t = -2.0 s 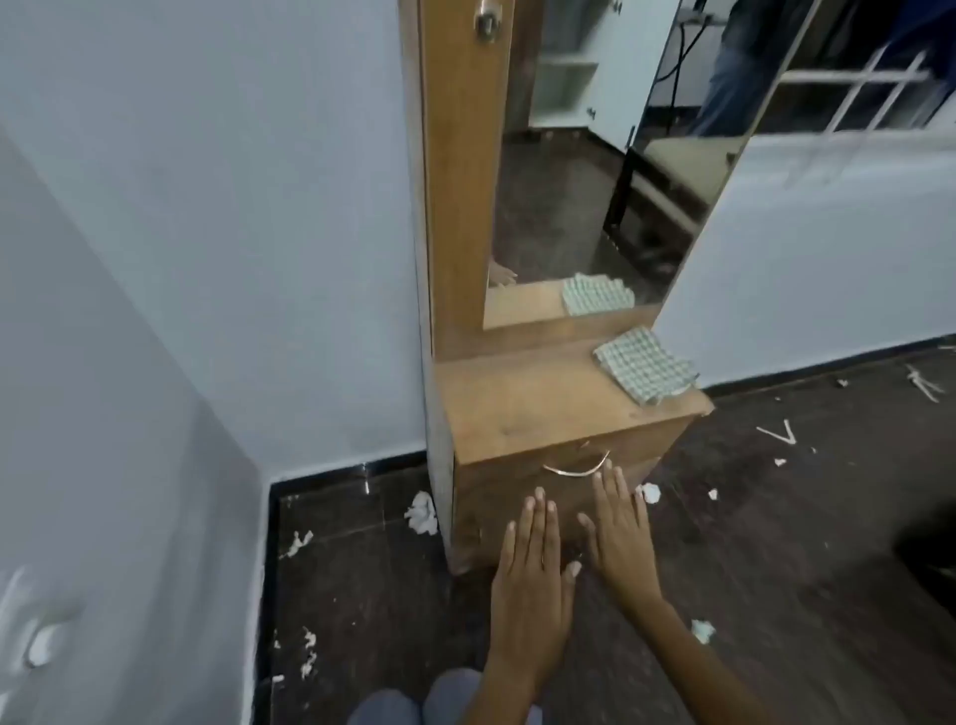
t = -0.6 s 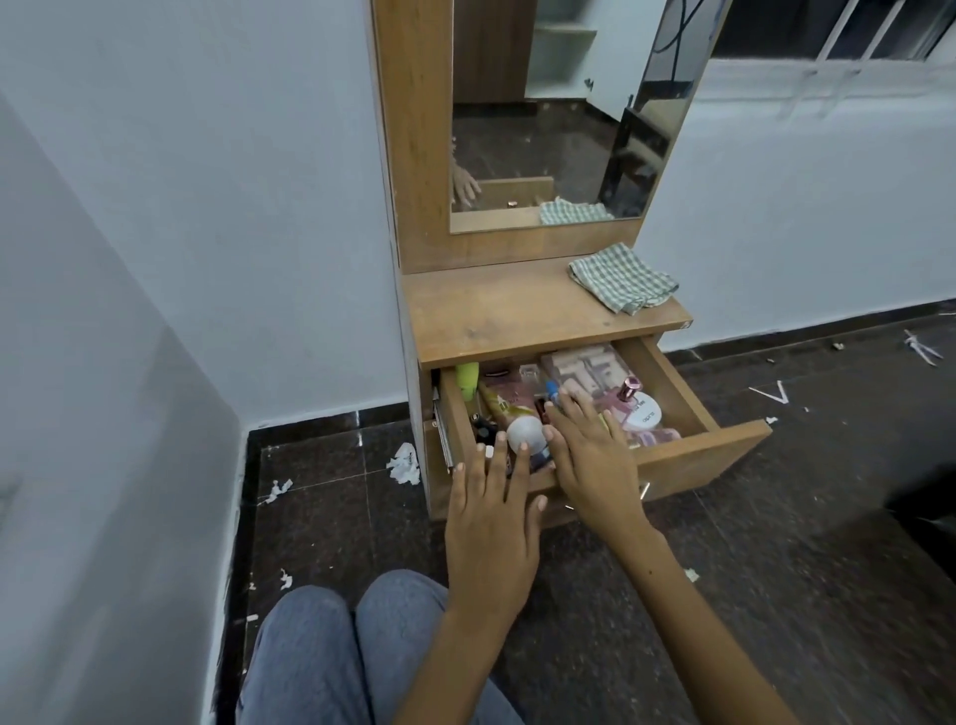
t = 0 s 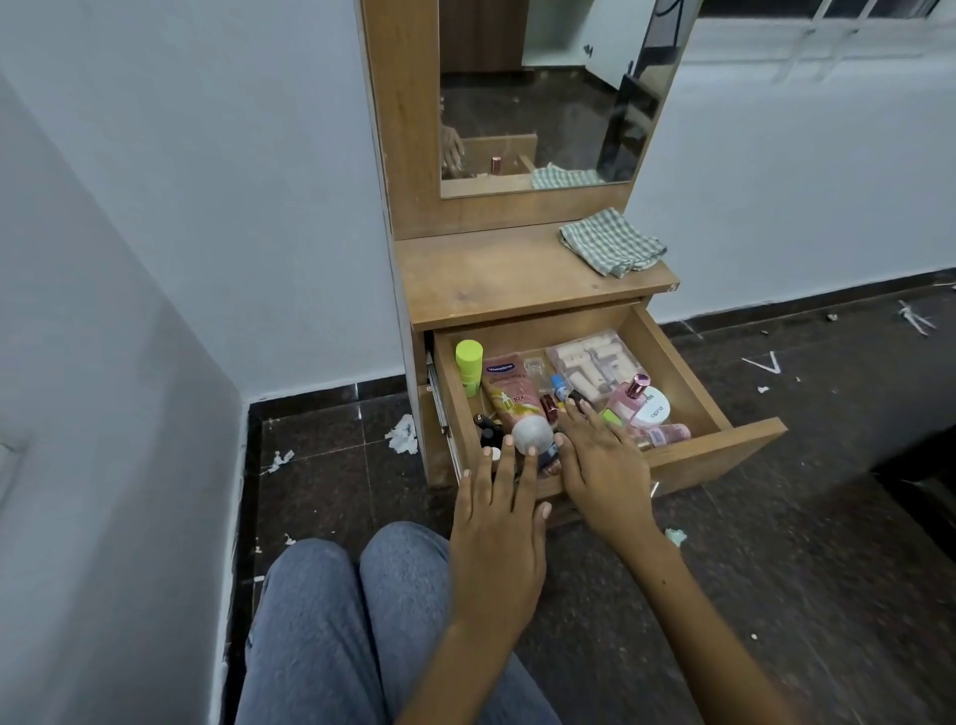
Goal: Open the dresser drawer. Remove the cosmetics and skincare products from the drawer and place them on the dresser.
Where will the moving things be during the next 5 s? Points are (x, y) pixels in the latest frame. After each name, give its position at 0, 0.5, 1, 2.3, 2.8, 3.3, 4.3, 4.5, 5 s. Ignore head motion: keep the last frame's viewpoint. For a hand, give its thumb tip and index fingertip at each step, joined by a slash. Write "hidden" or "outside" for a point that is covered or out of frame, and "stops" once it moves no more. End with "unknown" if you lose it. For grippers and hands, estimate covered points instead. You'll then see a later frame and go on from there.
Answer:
pink Vaseline tube: (514, 398) (514, 398) (514, 398) (521, 311) (431, 181) (449, 189) stops
lime green roll-on bottle: (469, 366) (469, 366) (469, 366) (469, 366) (469, 366) (469, 366) (483, 369) (492, 361) (446, 272)
left hand: (538, 500)/(527, 453) (543, 515)/(532, 465) (548, 515)/(531, 467) (542, 374)/(517, 360) (460, 243)/(422, 226) (464, 244)/(434, 220) (469, 390)/(477, 363) (473, 393)/(486, 363) (459, 269)/(443, 247)
right hand: (562, 435)/(561, 413) (570, 446)/(564, 428) (568, 446)/(561, 436) (518, 399)/(551, 350) (519, 351)/(523, 329) (517, 352)/(525, 341) (520, 364)/(518, 361) stops

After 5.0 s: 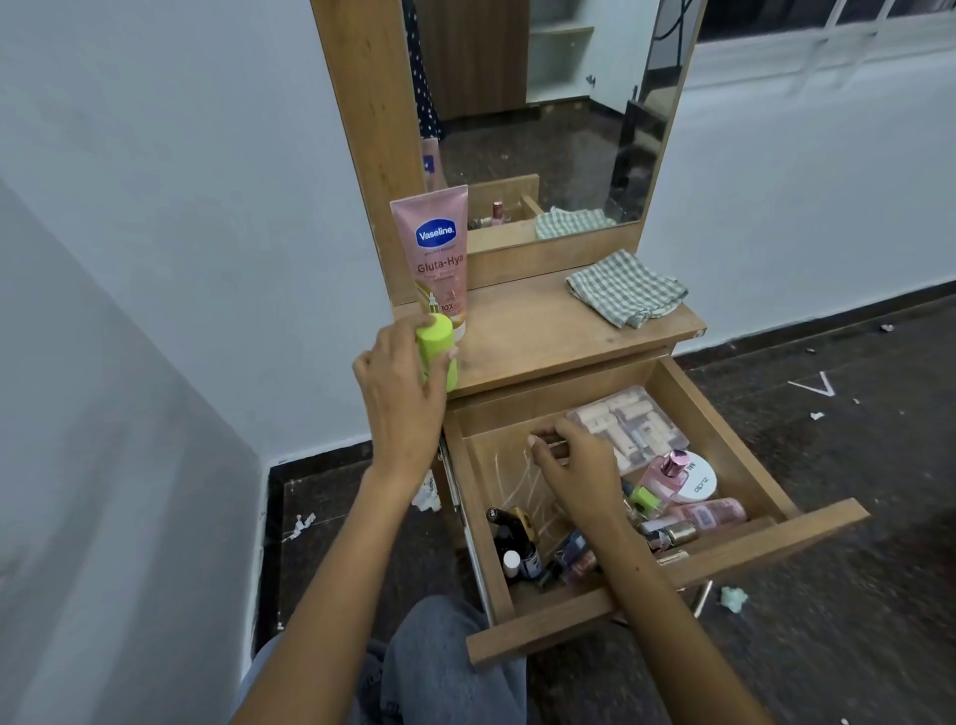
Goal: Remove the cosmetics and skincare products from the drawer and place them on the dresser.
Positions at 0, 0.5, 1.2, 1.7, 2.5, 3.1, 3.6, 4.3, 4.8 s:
lime green roll-on bottle: (438, 350) (427, 332) stops
yellow nail polish with black cap: (518, 525) (518, 525) (518, 525) (518, 525) (505, 480) (521, 424) (474, 335) stops
blue-grey nail polish with black cap: (529, 559) (529, 559) (529, 559) (529, 559) (529, 559) (529, 559) (529, 559) (521, 531) (514, 436)
left hand: (451, 346)/(432, 323) (439, 331)/(418, 306) (446, 359)/(412, 328) (524, 482)/(520, 457) (507, 442)/(509, 441) (507, 439)/(507, 413) (498, 470)/(499, 458) (488, 482)/(497, 472) (520, 527)/(513, 521)
right hand: (534, 438)/(531, 437) (532, 438)/(531, 439) (530, 440)/(529, 440) (534, 449)/(533, 446) (516, 470)/(500, 447) (516, 443)/(518, 415) (479, 347)/(480, 329) (505, 512)/(528, 485) (511, 429)/(519, 410)

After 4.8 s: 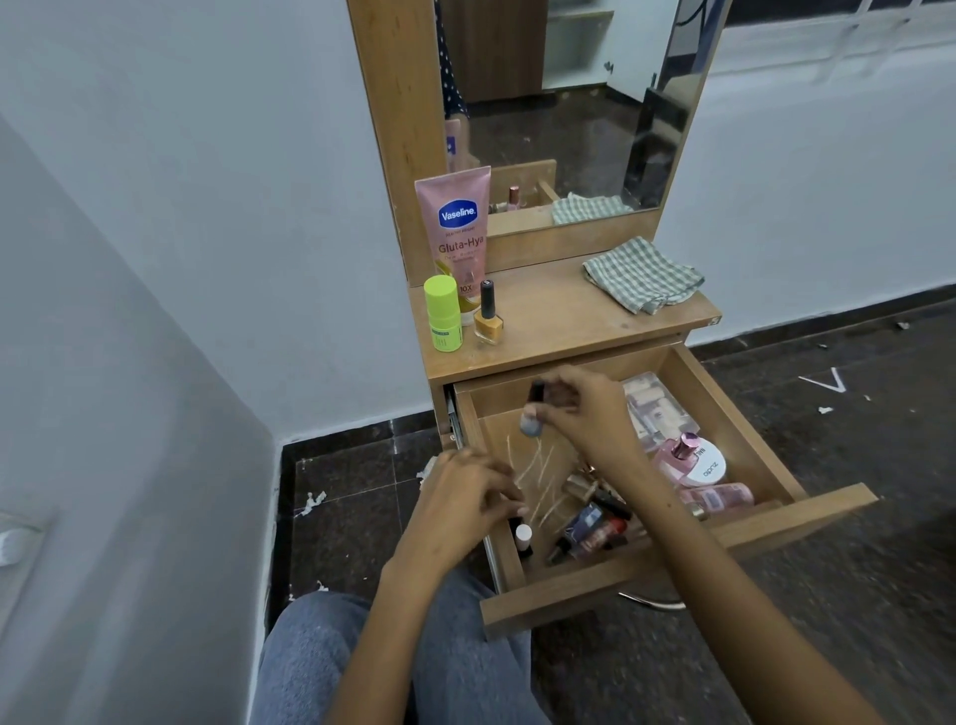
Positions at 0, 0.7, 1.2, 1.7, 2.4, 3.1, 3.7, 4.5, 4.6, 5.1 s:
blue-grey nail polish with black cap: (533, 413) (517, 319) stops
dark maroon nail polish with black cap: (515, 523) hidden hidden (520, 457) (519, 420) (454, 339) stops
dark nail polish with white cap: (524, 541) (524, 541) (524, 541) (524, 541) (524, 541) (524, 541) (524, 541) (524, 534) (525, 509) (527, 447)
left hand: (533, 503)/(526, 498) (542, 509)/(538, 497) (538, 504)/(543, 495) (526, 427)/(530, 425) (524, 425)/(519, 406) (459, 339)/(443, 327) (501, 405)/(490, 389) (538, 481)/(535, 484) (533, 468)/(529, 476) (534, 422)/(533, 414)
right hand: (526, 410)/(535, 391) (520, 326)/(537, 305) (545, 450)/(541, 442) (517, 479)/(512, 446) (530, 448)/(530, 417) (543, 443)/(538, 436) (542, 443)/(537, 435) (542, 444)/(537, 435) (549, 448)/(537, 435) (515, 467)/(517, 446)

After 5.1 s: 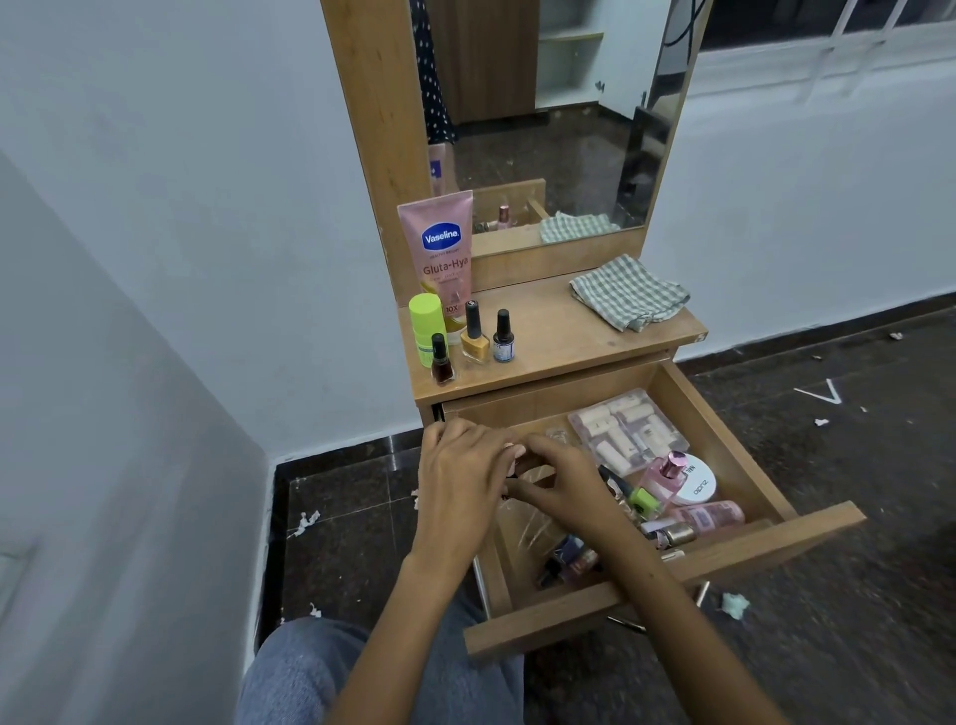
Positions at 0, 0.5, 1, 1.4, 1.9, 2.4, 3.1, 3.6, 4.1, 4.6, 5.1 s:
dark nail polish with white cap: (512, 468) (486, 355) (474, 353) stops
beige glass bottle with black cap: hidden hidden (567, 508) (569, 508) (543, 489) (515, 468) (412, 393) (422, 358) stops
metallic pink bottle cap: hidden hidden hidden hidden hidden (553, 504) (553, 504) (553, 504) (553, 504) (555, 502) (532, 461)
left hand: (518, 443)/(517, 434) (487, 482)/(471, 436) (483, 484)/(470, 435) (483, 485)/(472, 438) (484, 483)/(473, 437) (522, 493)/(501, 433) (430, 389)/(407, 390) (435, 355)/(409, 354) (545, 442)/(525, 436) (551, 500)/(543, 500) (536, 469)/(531, 464)
right hand: (502, 488)/(503, 467) (469, 363)/(486, 354) (500, 384)/(510, 381) (558, 499)/(561, 478) (557, 498)/(543, 480) (532, 439)/(528, 439) (540, 425)/(527, 446) (540, 430)/(531, 444) (579, 417)/(576, 421) (583, 447)/(568, 433) (563, 478)/(539, 454)

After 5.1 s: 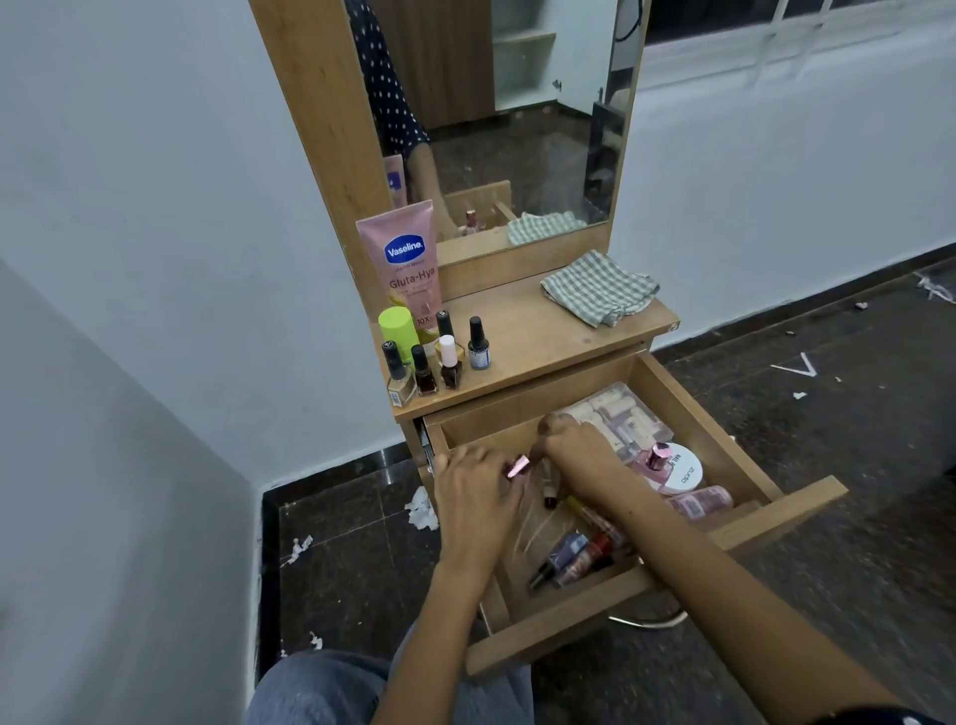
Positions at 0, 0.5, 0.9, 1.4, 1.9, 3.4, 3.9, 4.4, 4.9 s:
metallic pink bottle cap: (517, 468) (477, 446) (496, 438) (510, 325) (488, 308) stops
clear glass perfume bottle: (548, 478) (529, 447) (526, 447) (510, 362) (490, 345) stops
yellow lip balm tube: (587, 513) (587, 513) (587, 513) (587, 513) (587, 513) (587, 513) (587, 513) (563, 515) (538, 444)
left hand: (523, 474)/(517, 470) (473, 454)/(473, 437) (495, 443)/(493, 405) (504, 451)/(489, 425) (500, 453)/(489, 431) (513, 444)/(464, 402) (514, 445)/(470, 407) stops
right hand: (552, 480)/(526, 458) (524, 466)/(521, 443) (514, 462)/(510, 439) (499, 363)/(515, 344) (474, 352)/(499, 330) (508, 352)/(524, 314) (528, 374)/(536, 339) (569, 509)/(563, 488) (532, 434)/(543, 420)

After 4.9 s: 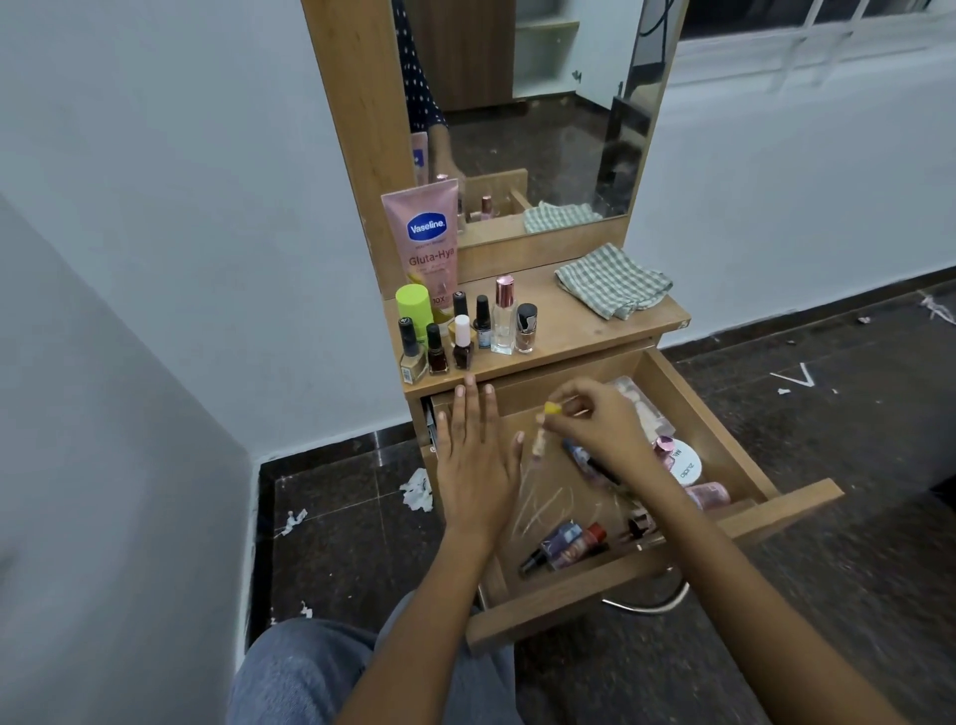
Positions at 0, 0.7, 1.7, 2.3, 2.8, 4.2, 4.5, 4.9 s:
yellow lip balm tube: (545, 428) (511, 353) (482, 340) stops
small blue spray bottle: (554, 544) (554, 544) (554, 544) (558, 533) (547, 448) (546, 324) stops
pink perfume bottle: (662, 451) (662, 451) (662, 451) (662, 451) (662, 451) hidden (668, 449) (635, 423)
left hand: (515, 428)/(479, 389) (508, 426)/(475, 386) (523, 429)/(496, 412) (539, 519)/(531, 505) (542, 433)/(530, 413) (512, 425)/(497, 371) stops
right hand: (539, 418)/(551, 405) (500, 371)/(505, 353) (562, 434)/(572, 435) (555, 456)/(555, 449) (541, 473)/(541, 457) (624, 449)/(620, 418) (655, 462)/(656, 439) (621, 423)/(629, 413)

